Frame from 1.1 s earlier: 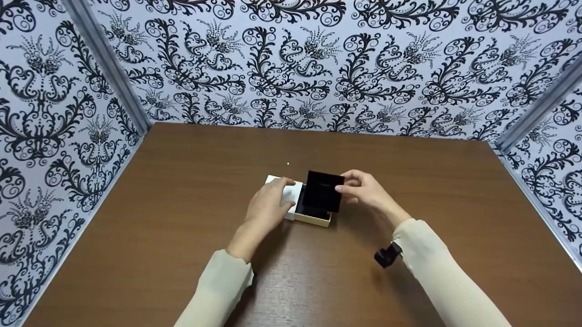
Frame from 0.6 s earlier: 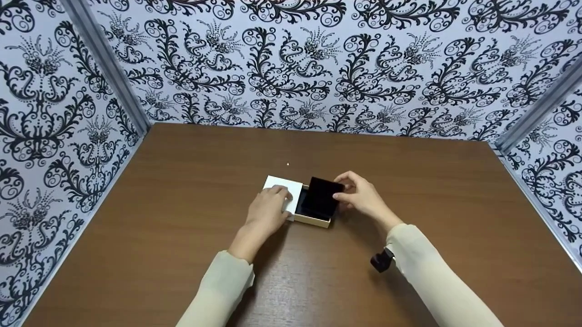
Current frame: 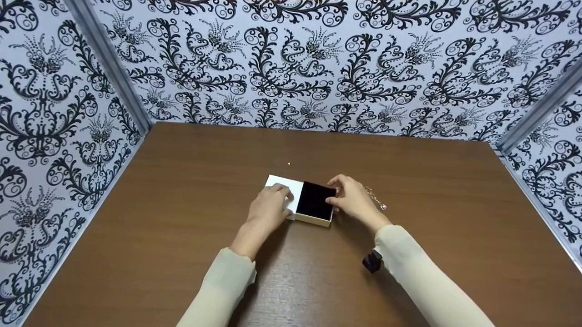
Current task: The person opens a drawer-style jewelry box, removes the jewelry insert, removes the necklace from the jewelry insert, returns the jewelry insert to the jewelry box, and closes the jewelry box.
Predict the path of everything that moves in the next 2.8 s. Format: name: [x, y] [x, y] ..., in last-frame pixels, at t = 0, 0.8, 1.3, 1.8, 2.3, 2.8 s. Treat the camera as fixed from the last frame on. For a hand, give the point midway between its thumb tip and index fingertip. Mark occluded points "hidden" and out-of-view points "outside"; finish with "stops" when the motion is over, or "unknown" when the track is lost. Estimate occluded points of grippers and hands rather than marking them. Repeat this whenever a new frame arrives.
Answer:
black jewelry insert: [316, 200] [312, 200] [310, 203] [315, 203] [310, 201] [302, 198]
tan jewelry box drawer: [315, 211] [315, 211] [315, 211] [315, 207] [311, 205] [303, 202]
right hand: [330, 196] [315, 203] [306, 216] [325, 204] [317, 203] [299, 196]

